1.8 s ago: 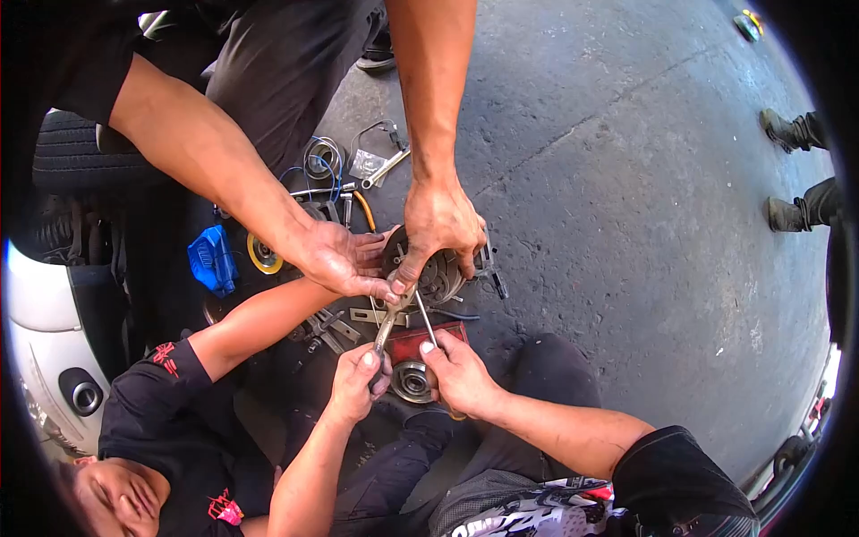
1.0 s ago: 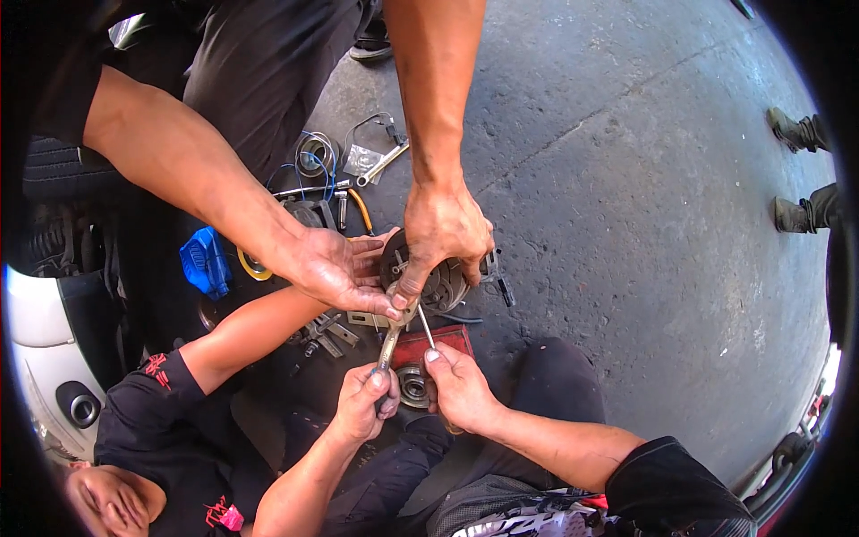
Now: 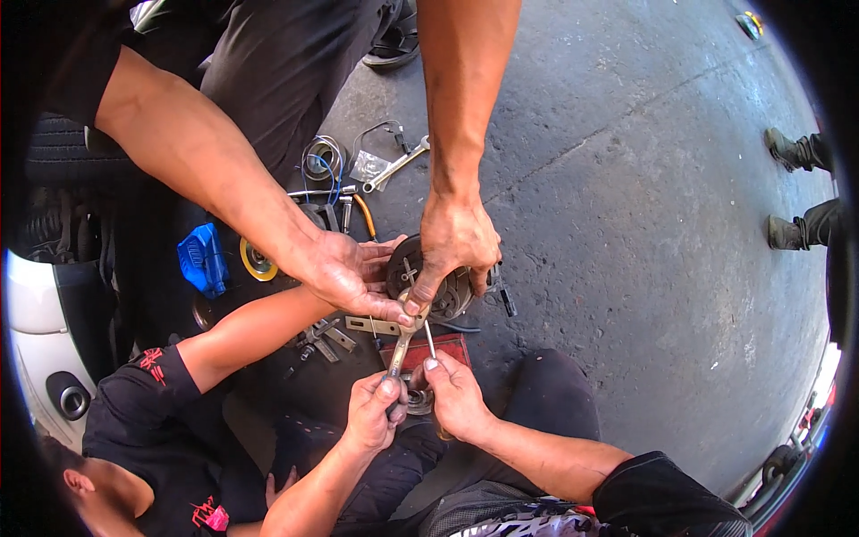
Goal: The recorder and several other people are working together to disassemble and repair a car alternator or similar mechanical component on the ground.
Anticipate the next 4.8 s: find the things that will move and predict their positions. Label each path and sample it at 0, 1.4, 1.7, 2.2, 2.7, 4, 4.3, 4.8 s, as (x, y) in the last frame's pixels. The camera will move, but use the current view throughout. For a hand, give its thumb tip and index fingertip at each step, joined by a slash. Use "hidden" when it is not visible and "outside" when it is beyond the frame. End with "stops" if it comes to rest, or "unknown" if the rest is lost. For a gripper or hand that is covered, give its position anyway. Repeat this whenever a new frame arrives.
ratchet wrench with black grip: (397, 360) (502, 275) (539, 281) hidden hidden hidden hidden hidden
screwdriver with orange and black handle: (434, 356) (447, 338) stops
compressor with dark clutch plate: (431, 279) (431, 279) (431, 279) (433, 272) (440, 260) (447, 245) (449, 243) (458, 233)
left hand: (389, 381)/(403, 398) (534, 347)/(529, 309) (534, 356)/(523, 309) (381, 525)/(376, 491) (423, 339)/(407, 326) (441, 290)/(407, 289) (444, 274)/(414, 276) (440, 275)/(406, 274)
right hand: (429, 360)/(419, 378) (568, 271)/(570, 273) (444, 297)/(412, 252) (447, 265)/(405, 256) (447, 257)/(416, 243) (451, 274)/(434, 241) (432, 284)/(392, 249) (473, 264)/(460, 248)

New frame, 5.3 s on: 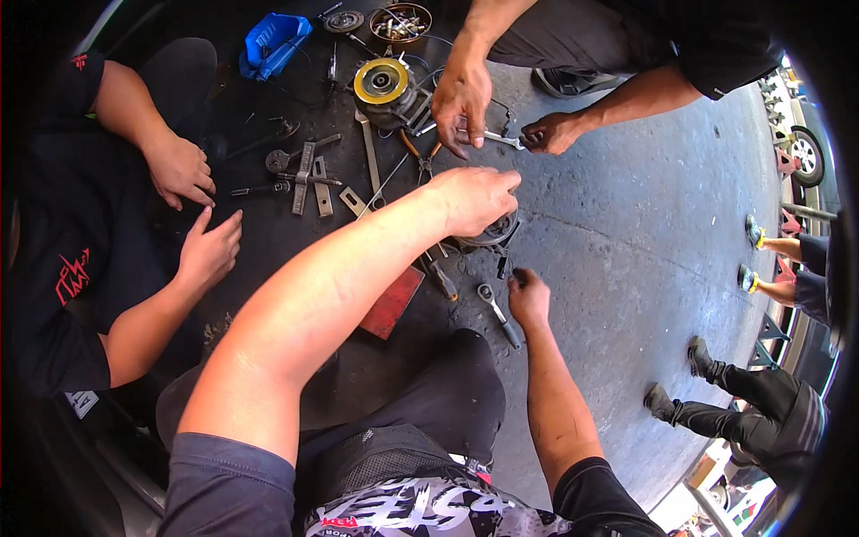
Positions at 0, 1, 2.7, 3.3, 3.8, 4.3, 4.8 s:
compressor with dark clutch plate: (490, 228) (490, 228) (490, 228) (490, 228) (499, 204) (493, 210) (494, 210)
left hand: (501, 220)/(497, 211) (328, 256)/(324, 250) (303, 251)/(300, 248) (325, 263)/(321, 258) (501, 228)/(474, 171) (503, 235)/(476, 176) (503, 241)/(476, 177)
right hand: (510, 279)/(513, 272) (413, 256)/(416, 250) (502, 297)/(504, 293) (439, 270)/(451, 271) (486, 212)/(508, 191) (481, 216)/(488, 175) (505, 180)/(513, 186)

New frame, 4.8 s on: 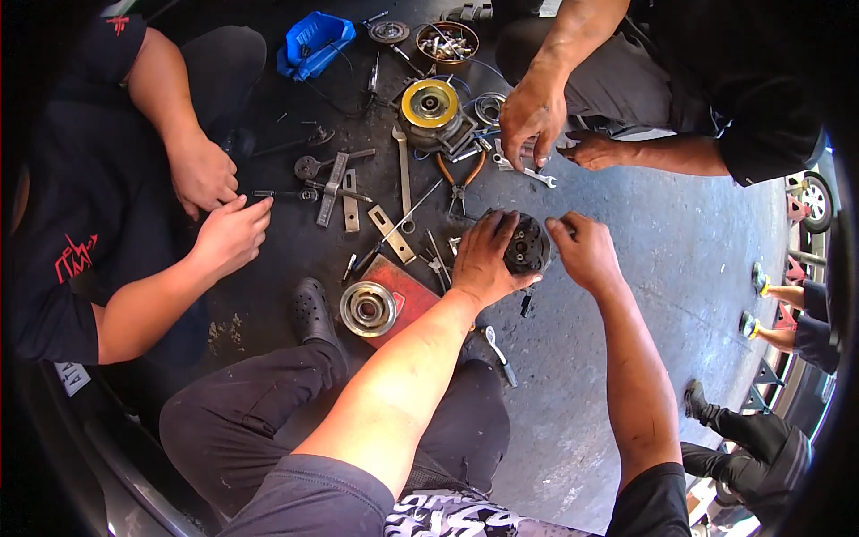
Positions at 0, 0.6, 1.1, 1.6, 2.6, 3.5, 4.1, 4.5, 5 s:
left hand: (530, 280)/(512, 214) (525, 276)/(519, 217) (527, 280)/(516, 215) (331, 272)/(316, 257) (351, 261)/(347, 249) (514, 256)/(501, 252) (514, 256)/(500, 251) (471, 297)/(440, 282) (468, 271)/(461, 248)
right hand: (545, 224)/(549, 229) (516, 254)/(538, 210) (523, 255)/(549, 217) (507, 347)/(507, 339) (493, 359)/(497, 352) (520, 357)/(522, 358) (516, 382)/(519, 382) (517, 378)/(520, 378) (578, 293)/(589, 276)

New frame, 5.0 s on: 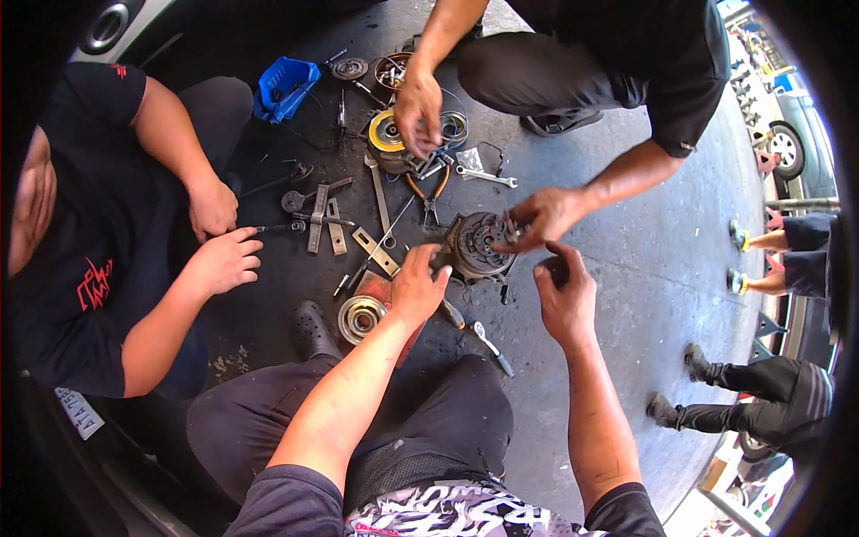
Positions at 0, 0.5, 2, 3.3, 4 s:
small metal puller plate with bolts: (556, 273) (559, 285) (528, 273) (503, 248) (505, 249)
left hand: (446, 270)/(437, 251) (498, 253)/(503, 238) (471, 276)/(462, 233) (502, 268)/(488, 216) (507, 273)/(491, 217)
right hand: (542, 268)/(549, 252) (546, 285)/(550, 266) (514, 280)/(518, 270) (495, 257)/(502, 241) (503, 262)/(502, 242)

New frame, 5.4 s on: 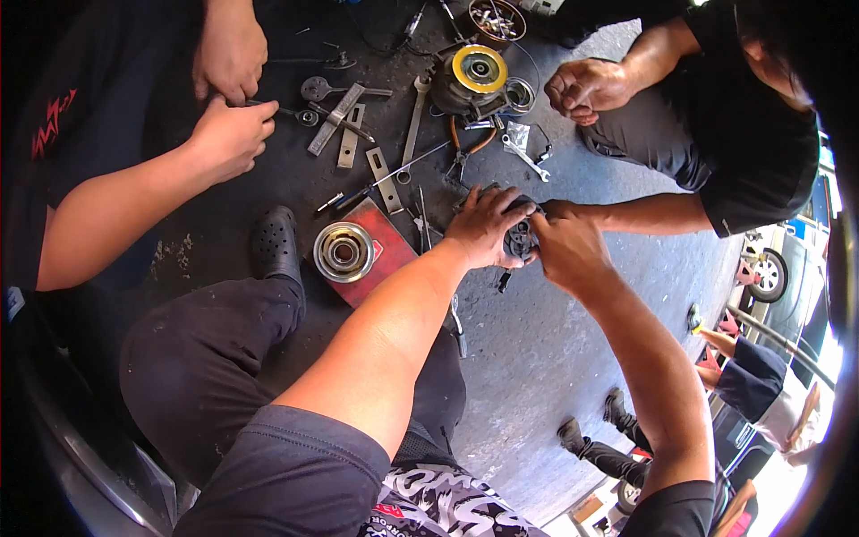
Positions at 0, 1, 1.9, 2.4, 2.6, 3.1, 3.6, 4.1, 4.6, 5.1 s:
left hand: (515, 264)/(530, 205) (516, 264)/(526, 204) (522, 230)/(520, 217) (445, 177)/(445, 163) (469, 185)/(478, 161) (526, 216)/(532, 208) stops
right hand: (533, 251)/(545, 233) (539, 245)/(536, 223) (554, 231)/(551, 213) (546, 233)/(550, 216) (543, 232)/(546, 214) (542, 227)/(550, 218) (541, 224)/(544, 216) (537, 229)/(546, 211) (537, 228)/(548, 214) (535, 230)/(554, 219)

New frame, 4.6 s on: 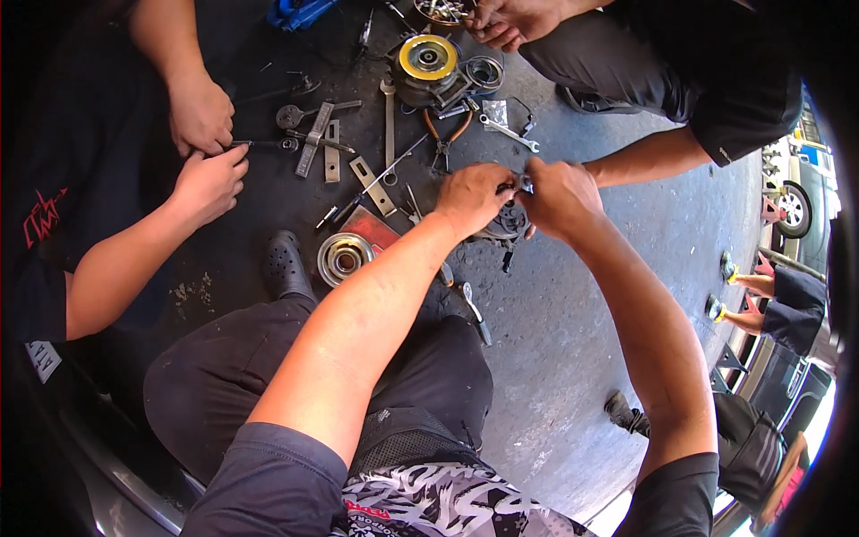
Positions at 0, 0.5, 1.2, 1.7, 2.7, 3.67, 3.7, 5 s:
small metal puller plate with bolts: (522, 184) (524, 186) (527, 185) (521, 185) (423, 226) hidden hidden hidden
left hand: (511, 194)/(509, 182) (511, 195)/(510, 182) (513, 193)/(515, 185) (513, 195)/(504, 186) (322, 223)/(323, 211) (504, 240)/(498, 172) stops
right hand: (522, 200)/(531, 184) (520, 203)/(539, 187) (527, 208)/(545, 192) (529, 199)/(524, 175) (419, 235)/(427, 219) (523, 208)/(529, 196) (525, 209)/(532, 197) (511, 198)/(501, 177)

